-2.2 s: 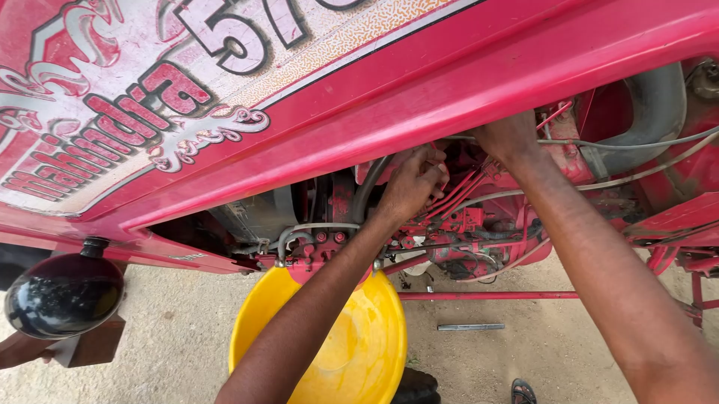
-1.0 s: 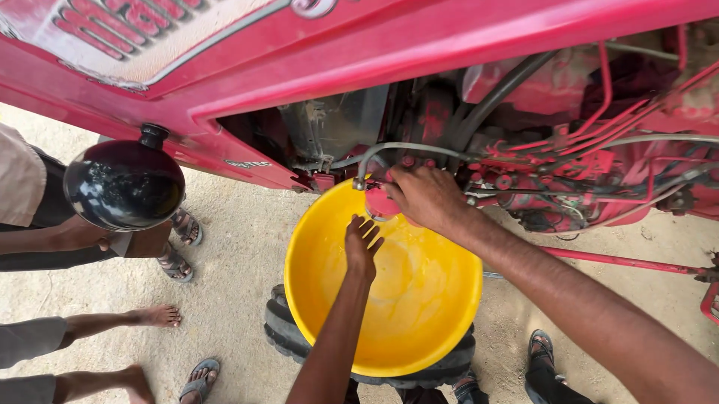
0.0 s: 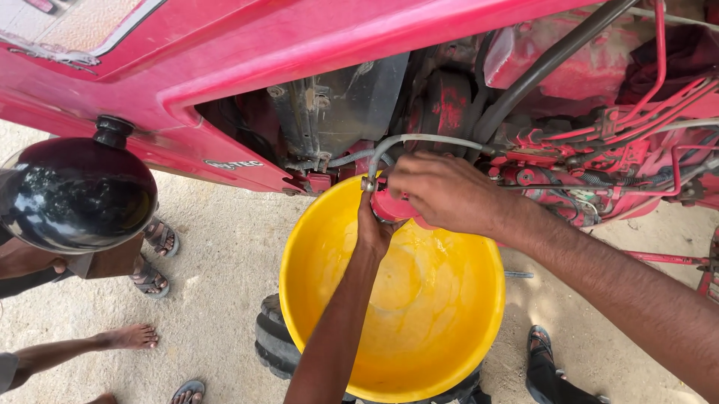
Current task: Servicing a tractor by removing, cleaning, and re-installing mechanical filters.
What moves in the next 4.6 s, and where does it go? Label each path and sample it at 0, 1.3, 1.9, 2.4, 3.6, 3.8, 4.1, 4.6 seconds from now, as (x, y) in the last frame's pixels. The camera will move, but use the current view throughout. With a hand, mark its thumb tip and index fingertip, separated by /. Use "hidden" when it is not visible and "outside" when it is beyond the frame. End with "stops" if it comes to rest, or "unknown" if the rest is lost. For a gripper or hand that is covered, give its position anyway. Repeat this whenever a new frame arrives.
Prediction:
red filter canister with worn grey patch: (388, 211) (387, 261) (444, 298) (464, 288) (499, 243) (499, 243) (493, 250) (492, 275)
brown filter cartridge with metal cap: hidden (389, 245) (413, 261) hidden hidden hidden hidden (423, 263)
left hand: (367, 187)/(389, 182) (361, 249)/(380, 241) (407, 247)/(416, 251) (425, 251)/(431, 250) (415, 238)/(417, 234) (428, 251)/(428, 244) (430, 259)/(431, 248) (413, 244)/(418, 227)
right hand: (413, 205)/(401, 184) (411, 252)/(419, 237) (431, 275)/(416, 280) (434, 270)/(421, 283) (409, 261)/(447, 242) (415, 265)/(447, 235) (401, 291)/(423, 253) (409, 279)/(435, 254)

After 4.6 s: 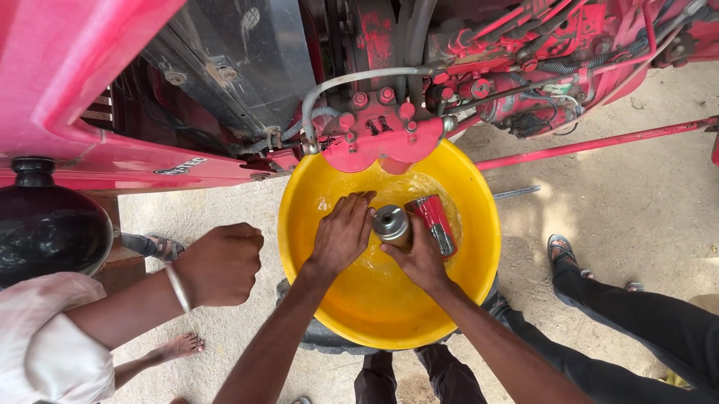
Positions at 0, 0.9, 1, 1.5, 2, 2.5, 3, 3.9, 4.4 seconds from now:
brown filter cartridge with metal cap: (392, 227) (378, 205) (381, 194) (374, 200) (368, 213) (386, 207) (392, 198) (382, 206) (388, 201)
left hand: (371, 212)/(372, 193) (315, 252)/(305, 230) (314, 258)/(307, 238) (319, 266)/(317, 242) (301, 259)/(274, 238) (302, 261)/(282, 248) (305, 276)/(299, 266) (306, 278)/(259, 265) (328, 276)/(330, 254)
right hand: (382, 246)/(403, 213) (365, 228)/(384, 189) (363, 221)/(386, 182) (365, 219)/(373, 182) (357, 244)/(361, 194) (373, 237)/(379, 187) (376, 228)/(385, 182) (371, 235)/(377, 191) (377, 225)/(386, 186)

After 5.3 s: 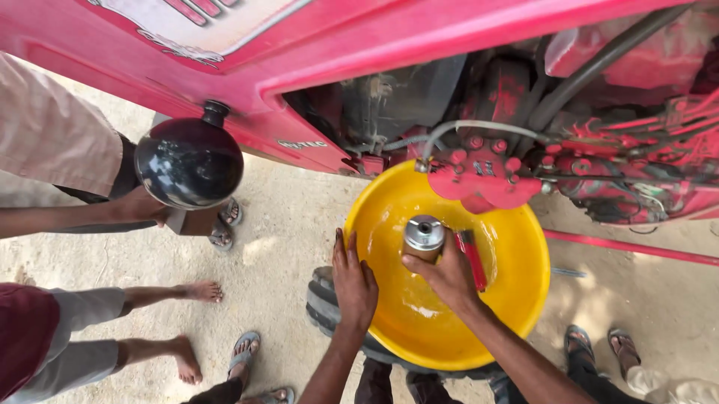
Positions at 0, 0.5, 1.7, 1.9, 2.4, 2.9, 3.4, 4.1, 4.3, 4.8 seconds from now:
red filter canister: (476, 204) (476, 204) (485, 193) (480, 195) (484, 194) (485, 192) (480, 195) (491, 190) stops
brown filter cartridge with metal cap: (422, 240) (312, 192) hidden hidden hidden hidden hidden hidden hidden hidden
left hand: (361, 260)/(352, 231) (342, 254)/(327, 227) (451, 202)/(454, 188) (453, 182)/(466, 177) (460, 173)/(482, 173) (460, 170)/(483, 167) (454, 163)/(478, 159) (463, 165)/(481, 166) (458, 166)/(459, 161) (507, 200)/(480, 166)
right hand: (401, 259)/(423, 227) (315, 215)/(318, 175) (521, 174)/(520, 160) (513, 165)/(528, 163) (532, 160)/(522, 152) (528, 166)/(533, 158) (538, 175)/(540, 169) (473, 193)/(510, 170) (473, 184)/(513, 171) (467, 188)/(503, 175)

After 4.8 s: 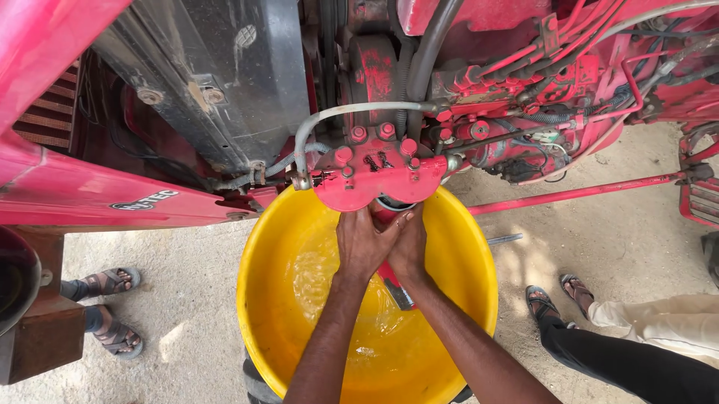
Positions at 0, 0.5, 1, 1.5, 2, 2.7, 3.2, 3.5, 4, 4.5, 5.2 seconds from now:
red filter canister: (385, 215) (384, 214) (377, 219) (365, 250) (372, 234) (353, 269) (382, 279) stops
grey filter cartridge with metal cap: (393, 203) (388, 200) (385, 201) (372, 208) (386, 209) (406, 220) (409, 226) (398, 229) (412, 231) (470, 258) (507, 251)
left hand: (411, 217)/(372, 188) (408, 207)/(382, 184) (400, 211)/(369, 189) (383, 221)/(352, 195) (394, 245)/(361, 198) (381, 256)/(350, 233) (279, 303)/(234, 285) (289, 344)/(287, 332) (310, 380)/(312, 372) (321, 391)/(320, 368) outside/(380, 394)
right hand: (367, 216)/(400, 190) (372, 220)/(391, 196) (362, 226)/(390, 203) (373, 241)/(377, 209) (384, 211)/(382, 200) (396, 225)/(411, 200) (403, 237)/(414, 212) (400, 245)/(406, 213) (435, 281)/(439, 214) (527, 279)/(496, 239) (590, 360)/(561, 246)

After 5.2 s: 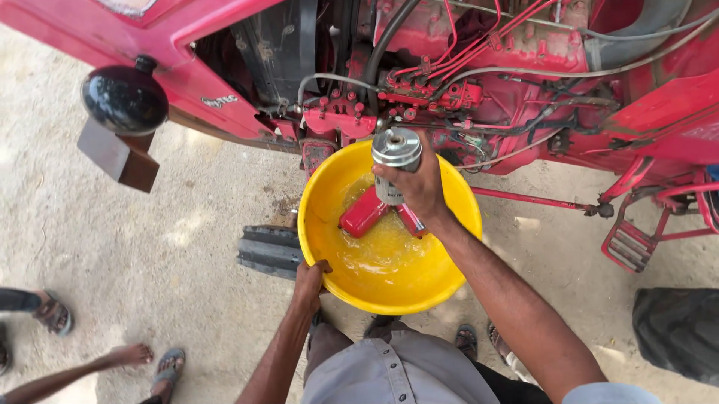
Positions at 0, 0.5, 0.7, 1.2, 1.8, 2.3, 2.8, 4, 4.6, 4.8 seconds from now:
yellow plastic basin: (390, 227) (390, 227) (390, 227) (336, 219) (338, 230) (429, 251) (452, 255) (467, 236) (440, 226) (433, 224)
red filter canister: (364, 212) (364, 212) (364, 212) (364, 212) (346, 229) (437, 225) stops
grey filter cartridge with metal cap: (394, 164) (388, 175) (398, 165) (279, 171) (255, 267) (255, 267) (255, 267) hidden hidden hidden
left hand: (327, 267)/(328, 258) (324, 266)/(326, 260) (315, 266)/(316, 260) (294, 261)/(296, 251) (293, 269)/(294, 260) (365, 285)/(364, 279) (406, 301)/(399, 292) (449, 268)/(437, 263) (439, 263)/(430, 261) (434, 262)/(422, 259)
right hand: (377, 169)/(391, 143) (370, 176)/(386, 160) (373, 172)/(398, 146) (249, 180)/(268, 148) (332, 208)/(343, 190) (500, 254)/(503, 248) (512, 240)/(511, 228) (513, 220)/(514, 212) (432, 176)/(435, 165) (431, 168)/(432, 160)

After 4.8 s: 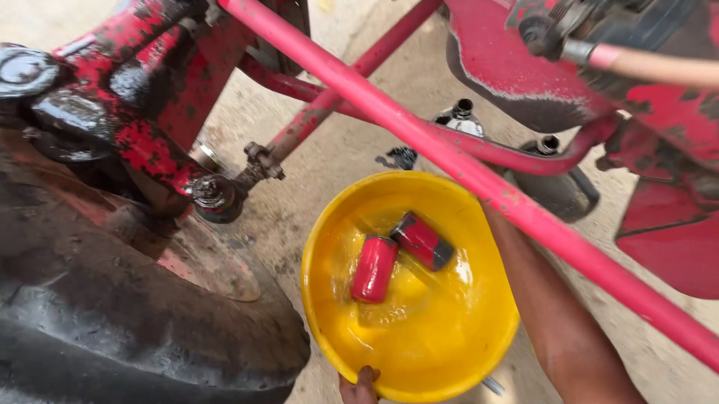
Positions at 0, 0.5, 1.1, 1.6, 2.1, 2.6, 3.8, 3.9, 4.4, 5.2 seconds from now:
yellow plastic basin: (411, 286) (394, 258) (344, 195) (344, 191) (342, 194) hidden hidden hidden hidden hidden
white oil-stained plastic jug: (458, 137) (490, 192) (473, 170) (473, 170) (473, 170) (473, 170) hidden hidden hidden hidden
left hand: (369, 373)/(353, 347) (367, 343)/(347, 326) (338, 276)/(327, 267) (337, 265)/(322, 255) (331, 266)/(327, 258) (347, 257)/(332, 267) unknown
right hand: (480, 166)/(493, 151) (502, 178)/(513, 164) (429, 254)/(430, 247) (406, 229)/(408, 215) (470, 241)/(472, 233) (414, 213)/(415, 192) unknown

